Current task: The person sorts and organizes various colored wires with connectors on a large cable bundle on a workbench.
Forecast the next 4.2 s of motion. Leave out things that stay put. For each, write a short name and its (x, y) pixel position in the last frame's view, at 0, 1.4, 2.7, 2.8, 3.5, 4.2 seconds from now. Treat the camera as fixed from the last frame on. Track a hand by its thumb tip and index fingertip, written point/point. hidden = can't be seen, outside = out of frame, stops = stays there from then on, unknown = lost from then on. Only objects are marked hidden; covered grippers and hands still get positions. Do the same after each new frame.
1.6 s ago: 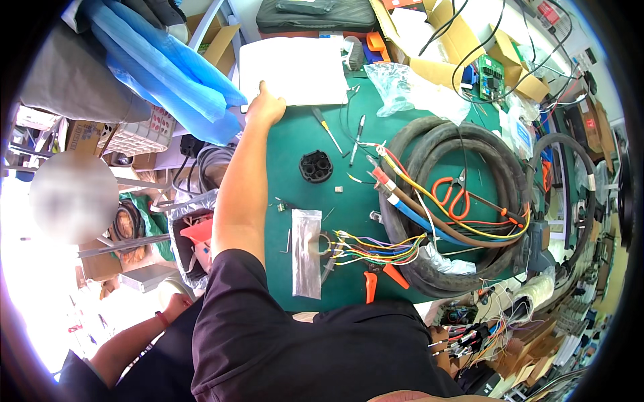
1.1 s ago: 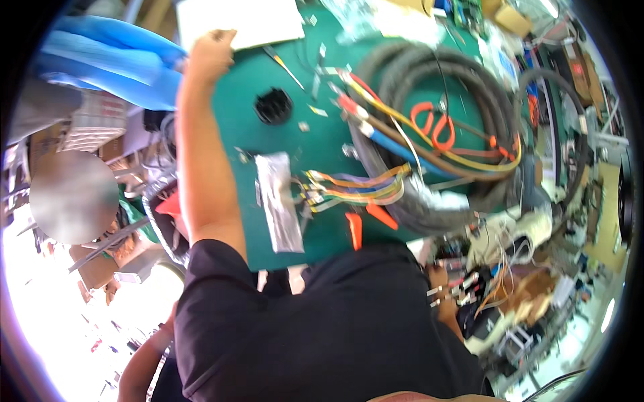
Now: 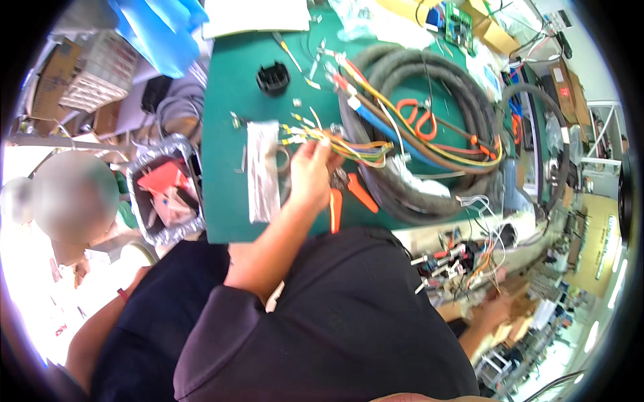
bundle of thin colored wires: (337, 147) (425, 126) (422, 129) (422, 129) (414, 128) (412, 127)
left hand: (327, 140)/(329, 134) (414, 140)/(406, 140) (417, 124)/(411, 128) (417, 125)/(411, 128) (379, 92)/(373, 91) (398, 136)/(399, 130)
right hand: (499, 290)/(495, 291) (419, 127)/(409, 129) (415, 132)/(406, 133) (415, 131)/(406, 133) (430, 125)/(418, 125) (430, 120)/(419, 116)

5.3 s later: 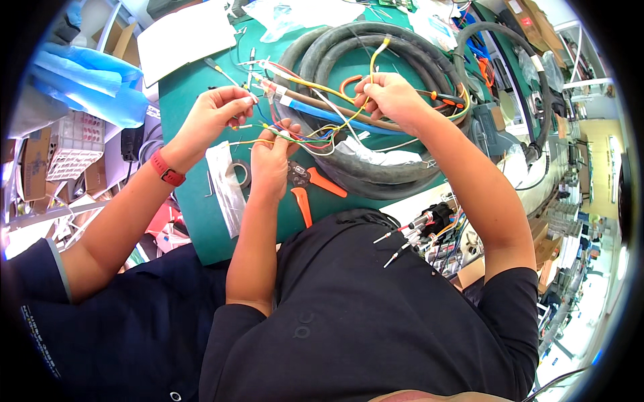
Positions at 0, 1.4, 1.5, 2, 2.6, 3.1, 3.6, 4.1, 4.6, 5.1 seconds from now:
bundle of thin colored wires: (314, 137) (311, 142) (307, 143) (306, 142) (303, 145) (298, 145) (298, 145) (299, 146) (301, 146) (297, 142)
left hand: (286, 131)/(291, 125) (288, 150)/(293, 149) (286, 150)/(291, 149) (289, 151)/(292, 150) (289, 153)/(292, 151) (290, 153)/(293, 151) (292, 153)/(294, 153) (293, 154)/(296, 153) (290, 148)/(301, 165) (191, 70)/(182, 77)
right hand: (366, 88)/(358, 93) (337, 102)/(326, 107) (333, 105)/(323, 109) (332, 114)/(320, 118) (330, 116)/(320, 122) (331, 117)/(322, 122) (332, 115)/(321, 123) (331, 115)/(322, 123) (332, 115)/(322, 121) (339, 120)/(328, 127)

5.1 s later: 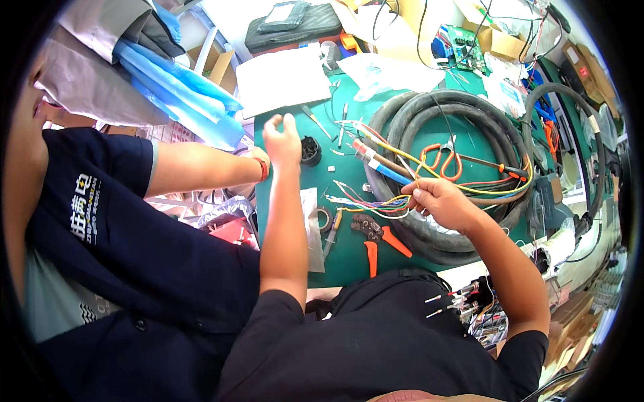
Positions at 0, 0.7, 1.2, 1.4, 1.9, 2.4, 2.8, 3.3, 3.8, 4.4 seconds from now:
left hand: (290, 117)/(280, 120) (288, 99)/(271, 91) (320, 114)/(313, 98) (320, 115)/(313, 98) (320, 110)/(307, 94) stops

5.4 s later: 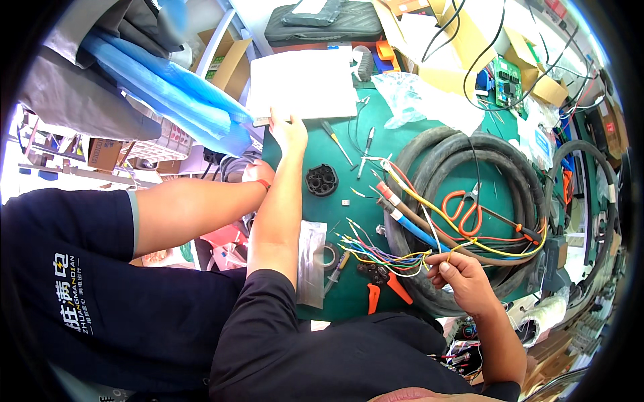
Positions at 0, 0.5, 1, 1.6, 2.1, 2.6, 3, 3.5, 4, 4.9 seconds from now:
bundle of thin colored wires: (386, 257) (385, 257) (385, 258) (385, 257) (385, 258) (394, 268) (392, 255) (449, 243) (451, 242) (446, 244)

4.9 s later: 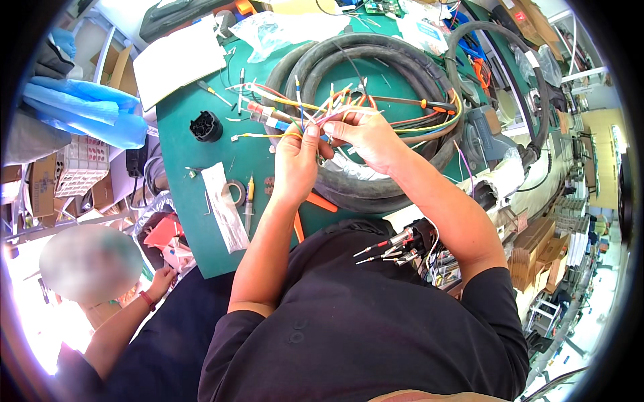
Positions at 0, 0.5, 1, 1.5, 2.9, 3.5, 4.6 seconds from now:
bundle of thin colored wires: (318, 120) (318, 122) (317, 122) (338, 126) (295, 144) (285, 168) (329, 199)
left hand: (315, 125)/(323, 130) (317, 129)/(320, 128) (314, 128)/(322, 129) (339, 144)/(337, 127) (268, 129)/(279, 123) (267, 158)/(272, 156) (320, 188)/(311, 170)
right hand: (328, 124)/(321, 122) (329, 125)/(321, 122) (328, 127)/(319, 122) (323, 134)/(316, 129) (341, 118)/(329, 116) (332, 139)/(320, 140) (326, 149)/(323, 151)

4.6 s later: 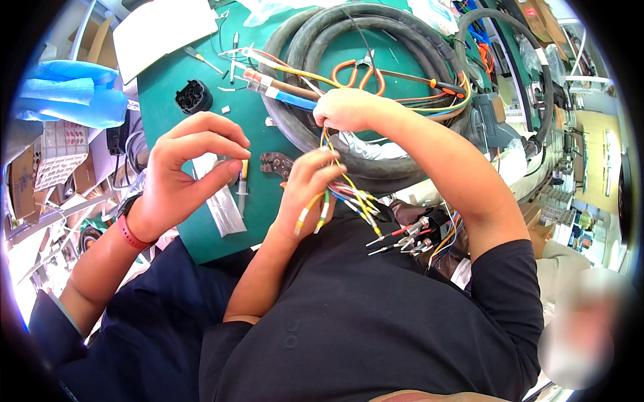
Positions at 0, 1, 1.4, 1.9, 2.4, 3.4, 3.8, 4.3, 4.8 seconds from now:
bundle of thin colored wires: (333, 179) (312, 178) (300, 173) (301, 163) (288, 153) (289, 116) (295, 112) (312, 115) (293, 119)
left hand: (327, 167)/(317, 147) (316, 161)/(319, 146) (307, 160)/(309, 147) (305, 161)/(305, 151) (305, 141)/(293, 129) (292, 134)/(282, 107) (275, 126)/(279, 116) (267, 127)/(270, 119) (299, 118)/(298, 110)
right hand: (330, 123)/(326, 125) (318, 115)/(318, 114) (332, 118)/(328, 121) (347, 58)/(343, 60) (316, 140)/(305, 126) (287, 123)/(288, 118) (300, 111)/(301, 111) (331, 91)/(327, 93) (320, 113)/(307, 104)

